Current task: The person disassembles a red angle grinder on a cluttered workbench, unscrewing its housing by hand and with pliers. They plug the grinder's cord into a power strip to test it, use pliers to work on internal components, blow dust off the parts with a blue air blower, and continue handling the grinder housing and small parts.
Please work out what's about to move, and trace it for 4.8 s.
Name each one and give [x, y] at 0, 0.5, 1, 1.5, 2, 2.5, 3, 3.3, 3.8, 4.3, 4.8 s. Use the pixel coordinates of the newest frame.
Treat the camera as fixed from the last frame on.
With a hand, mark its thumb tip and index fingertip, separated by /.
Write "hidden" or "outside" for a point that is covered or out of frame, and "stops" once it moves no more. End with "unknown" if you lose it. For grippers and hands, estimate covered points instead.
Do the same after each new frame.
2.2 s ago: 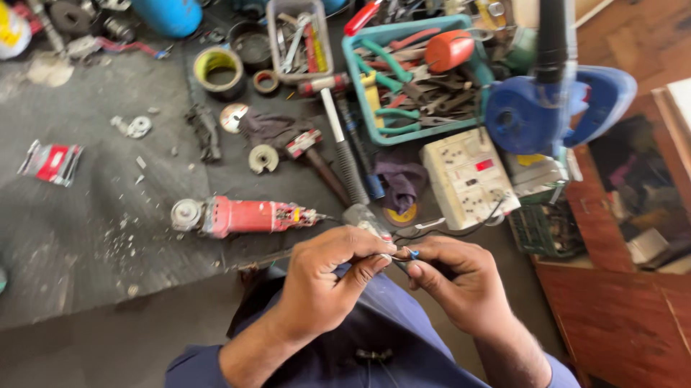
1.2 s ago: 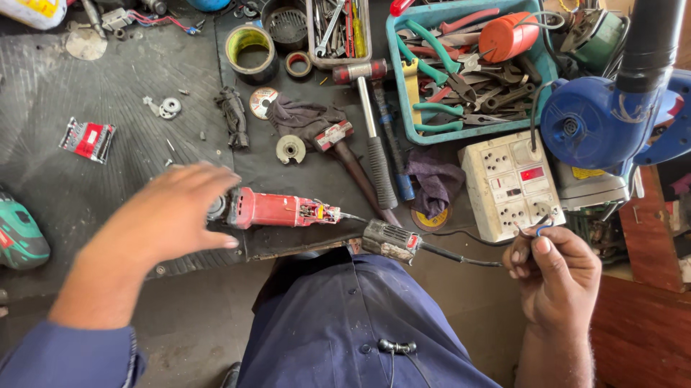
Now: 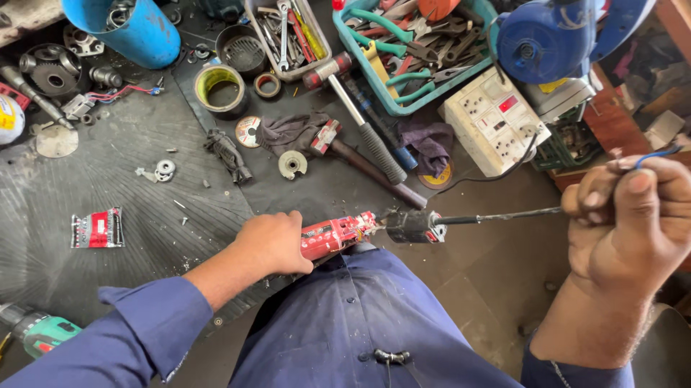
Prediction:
red angle grinder: [322, 238] [389, 208] [413, 169] [412, 171] [414, 171] [415, 174] [416, 174] [417, 174] [419, 176] [415, 184] [417, 190]
black power cord with bare wire ends: [518, 214] outside [608, 116] [532, 163] [530, 159] [531, 158] [532, 159] [530, 162] [527, 164] [528, 163] [548, 163]
left hand: [305, 268]/[289, 231] [381, 251]/[385, 212] [397, 193]/[393, 160] [383, 200]/[383, 158] [386, 200]/[383, 162] [388, 203]/[384, 165] [388, 203]/[385, 167] [390, 203]/[387, 166] [393, 203]/[389, 169] [400, 211]/[388, 180] [401, 217]/[389, 185]
right hand: [650, 186]/[630, 194] outside [651, 50]/[654, 42] [527, 111]/[536, 104] [524, 107]/[533, 105] [518, 113]/[525, 111] [516, 114]/[512, 108] [511, 116]/[506, 111] [504, 113]/[513, 107] [505, 112]/[515, 106] [545, 115]/[554, 106]

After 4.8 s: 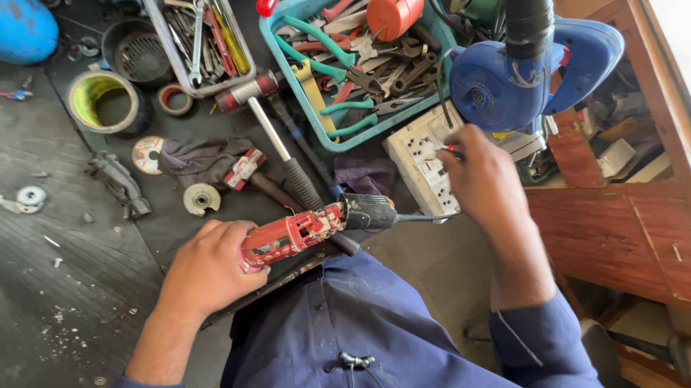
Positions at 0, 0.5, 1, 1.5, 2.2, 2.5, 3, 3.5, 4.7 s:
red angle grinder: [276, 240] [298, 253] [297, 253] [301, 253] [306, 254] [305, 254] [308, 254] [317, 253] [323, 251]
black power cord with bare wire ends: [441, 217] [456, 250] [459, 251] [463, 250] [462, 249] [463, 250] [463, 251] [468, 250] [473, 251]
left hand: [261, 268]/[250, 227] [279, 279]/[272, 240] [285, 279]/[275, 240] [288, 277]/[280, 239] [291, 279]/[285, 242] [291, 281]/[284, 243] [292, 279]/[288, 244] [300, 277]/[297, 245] [304, 276]/[298, 242]
right hand: [442, 157]/[454, 148] [469, 208]/[481, 205] [465, 213]/[476, 210] [465, 208]/[473, 204] [461, 200]/[465, 192] [461, 199]/[464, 191] [464, 200]/[466, 192] [470, 201]/[471, 193] [476, 200]/[471, 195]

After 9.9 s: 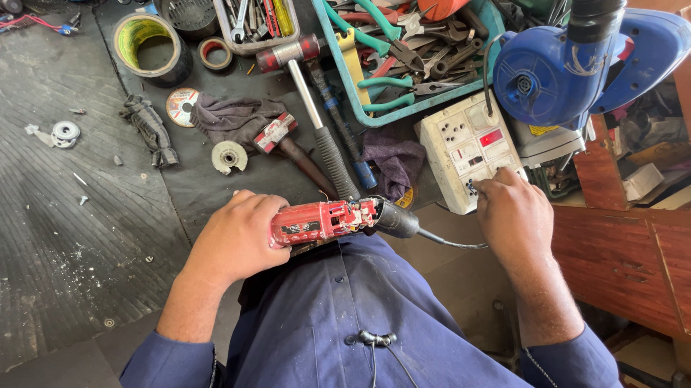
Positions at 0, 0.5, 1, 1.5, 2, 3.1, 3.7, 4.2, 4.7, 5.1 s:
black power cord with bare wire ends: [460, 245] [460, 245] [461, 246] [460, 244] [501, 209] [494, 208] stops
right hand: [483, 195]/[476, 186] [482, 194]/[476, 186] [482, 197]/[478, 187] [483, 197]/[482, 187] [419, 238]/[426, 229] [388, 244]/[397, 203] [391, 200]/[392, 193] [389, 207]/[390, 201] [391, 202]/[393, 201] [391, 201]/[392, 200]

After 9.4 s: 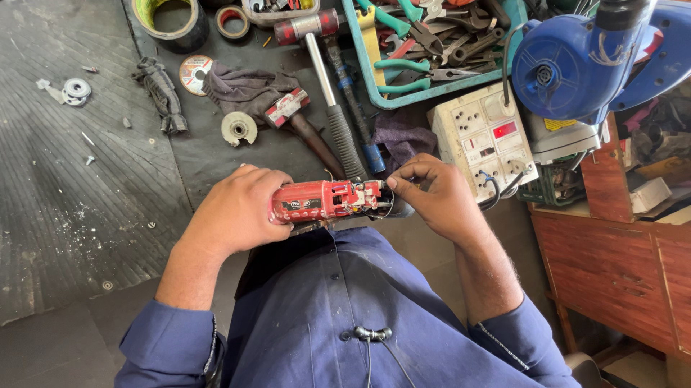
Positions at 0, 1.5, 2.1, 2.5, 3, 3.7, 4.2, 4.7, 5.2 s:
black power cord with bare wire ends: [497, 195] [497, 195] [497, 195] [497, 195] [497, 195] [452, 207] [454, 206] [488, 192] [488, 192]
left hand: [284, 218]/[286, 189] [278, 217]/[279, 187] [275, 215]/[278, 184] [275, 215]/[277, 183] [276, 214]/[277, 183] [273, 216]/[275, 184] stops
right hand: [392, 183]/[394, 181] [388, 177]/[385, 161] [388, 179]/[388, 176] [385, 177]/[389, 176] [386, 178]/[389, 177] [462, 165]/[465, 156] [463, 177]/[467, 168] [375, 182]/[383, 177] [365, 181]/[384, 181]

